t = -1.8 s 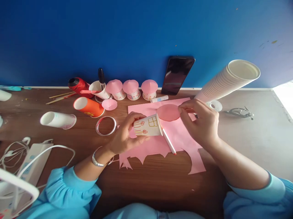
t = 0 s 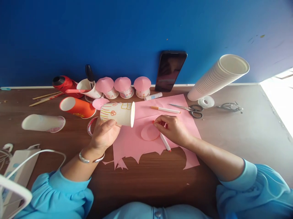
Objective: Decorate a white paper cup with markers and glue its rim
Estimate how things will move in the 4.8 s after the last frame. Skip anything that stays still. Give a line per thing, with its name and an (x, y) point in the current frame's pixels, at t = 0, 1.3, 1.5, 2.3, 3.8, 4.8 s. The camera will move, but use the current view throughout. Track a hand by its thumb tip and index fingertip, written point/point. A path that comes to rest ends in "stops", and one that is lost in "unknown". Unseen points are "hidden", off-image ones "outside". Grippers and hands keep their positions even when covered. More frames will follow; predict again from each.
white paper cup with marker drawings: (118, 114) (125, 115) (127, 116) (132, 130) (124, 116) (127, 113)
pink paper cone: (150, 131) (150, 126) (150, 126) (140, 128) (149, 115) (149, 115)
left hand: (116, 116)/(121, 101) (132, 123)/(126, 109) (134, 124)/(127, 108) (149, 140)/(138, 113) (111, 110)/(127, 108) (114, 107)/(125, 109)
right hand: (158, 124)/(157, 128) (172, 109)/(168, 110) (163, 116)/(162, 115) (153, 144)/(149, 144) (162, 107)/(159, 107) (166, 95)/(159, 91)

